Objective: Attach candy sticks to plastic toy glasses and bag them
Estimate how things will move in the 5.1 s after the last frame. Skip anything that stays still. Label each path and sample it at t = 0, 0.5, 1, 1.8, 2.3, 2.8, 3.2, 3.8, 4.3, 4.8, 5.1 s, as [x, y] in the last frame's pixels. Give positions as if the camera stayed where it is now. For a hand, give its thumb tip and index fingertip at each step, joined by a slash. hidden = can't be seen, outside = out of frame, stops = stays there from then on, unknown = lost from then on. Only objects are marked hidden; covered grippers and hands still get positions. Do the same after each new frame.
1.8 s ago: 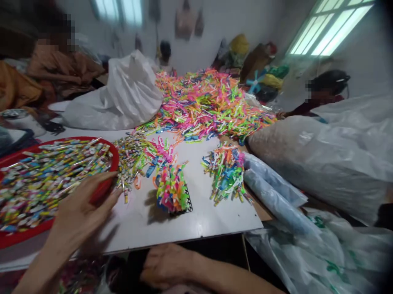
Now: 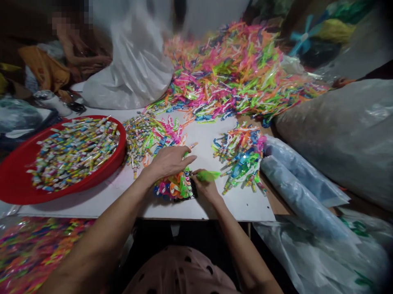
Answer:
blue toy glasses with candy stick: hidden hidden [195, 172] [207, 177] hidden hidden hidden hidden hidden hidden hidden
green toy glasses with candy stick: hidden hidden hidden [227, 180] [213, 174] [199, 168] [197, 160] [215, 176] [185, 177] hidden hidden
blue toy glasses with candy stick: hidden hidden hidden hidden hidden [219, 177] [219, 177] [219, 177] [219, 177] [205, 178] [197, 176]
left hand: [196, 157]/[190, 154] [185, 153]/[187, 151] [185, 154]/[187, 152] [193, 155]/[190, 156] [189, 154]/[187, 152] [190, 154]/[187, 153] [190, 154]/[186, 153] [190, 154]/[187, 153] [199, 154]/[190, 151] [190, 156]/[188, 152] [189, 155]/[186, 152]
right hand: [197, 176]/[195, 175] [221, 166]/[216, 165] [206, 190]/[203, 192] [193, 178]/[191, 177] [220, 176]/[217, 177] [208, 187]/[204, 186] [199, 177]/[200, 170] [194, 179]/[199, 179] [194, 184]/[191, 181] [211, 194]/[209, 185] [197, 188]/[197, 182]

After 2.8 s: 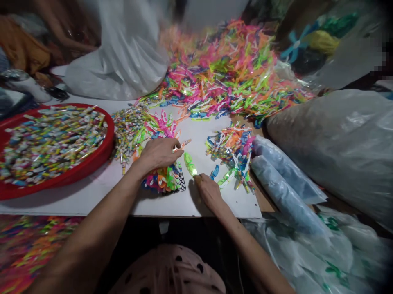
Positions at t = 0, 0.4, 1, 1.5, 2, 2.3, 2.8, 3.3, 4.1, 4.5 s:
green toy glasses with candy stick: [190, 165] [188, 157] [205, 173] [175, 174] hidden hidden hidden hidden hidden hidden
blue toy glasses with candy stick: [214, 172] [214, 172] [214, 172] [214, 172] [196, 175] [187, 173] [170, 178] hidden hidden hidden
green toy glasses with candy stick: [226, 176] [226, 176] [226, 176] [226, 176] [226, 176] [226, 176] [226, 176] [203, 183] [192, 178] [152, 182]
left hand: [181, 151]/[178, 149] [181, 151]/[177, 150] [181, 150]/[178, 149] [190, 150]/[181, 148] [181, 153]/[179, 149] [180, 152]/[178, 149] [186, 150]/[180, 148] [183, 150]/[177, 148] stops
right hand: [198, 185]/[194, 183] [190, 174]/[191, 167] [185, 176]/[189, 176] [184, 181]/[181, 178] [201, 192]/[199, 182] [188, 185]/[188, 179] [184, 186]/[182, 181] [201, 195]/[201, 193] [185, 186]/[186, 184] [180, 187]/[180, 190]

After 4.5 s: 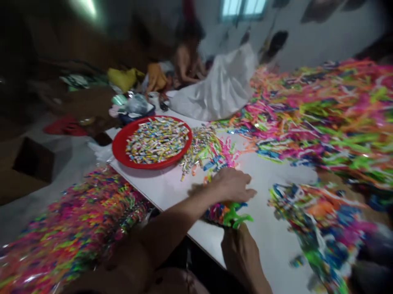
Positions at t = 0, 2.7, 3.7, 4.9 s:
black grid holder filled with toy glasses: [224, 211] [239, 209] [239, 209] hidden
clear plastic bag: hidden [213, 92] [328, 185] [362, 224]
left hand: [255, 189]/[246, 183] [209, 76]/[211, 81] [347, 173]/[310, 160] unknown

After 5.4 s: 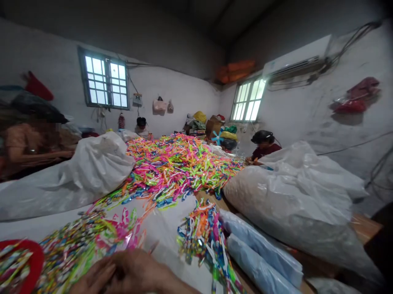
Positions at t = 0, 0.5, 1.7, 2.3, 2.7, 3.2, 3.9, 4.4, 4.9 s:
clear plastic bag: [161, 237] [162, 261] hidden hidden hidden hidden outside outside outside
left hand: [124, 260]/[124, 253] [125, 261]/[129, 244] unknown
right hand: outside/[99, 288] [132, 267]/[137, 249] unknown

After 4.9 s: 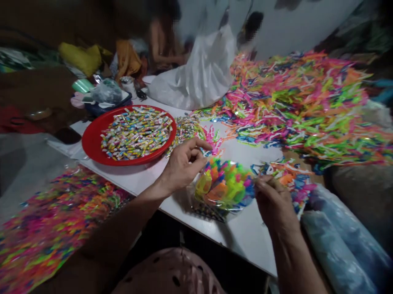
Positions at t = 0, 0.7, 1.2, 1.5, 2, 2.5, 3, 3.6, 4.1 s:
black grid holder filled with toy glasses: [221, 188] [229, 194] [229, 194] [229, 194] [229, 194] [229, 194] [229, 194] [229, 194] [225, 194]
clear plastic bag: [221, 189] [233, 195] [233, 195] [233, 195] [233, 195] [233, 195] [233, 195] [233, 195] [229, 194]
small white paper label: hidden hidden [156, 169] [154, 167] [162, 174] [157, 185] [296, 231] [240, 168] hidden
left hand: [210, 163]/[212, 153] [220, 154]/[225, 143] [165, 180]/[163, 175] [161, 175]/[162, 175] [158, 174]/[162, 174] [157, 192]/[161, 192] [221, 183]/[223, 161] [235, 159]/[231, 159] [214, 186]/[211, 187]
right hand: [265, 189]/[266, 195] [294, 202]/[298, 205] [183, 277]/[181, 265] [179, 273]/[172, 268] [178, 279]/[171, 277] [157, 197]/[160, 186] [319, 262]/[298, 236] [251, 177]/[242, 177] [271, 208]/[266, 212]

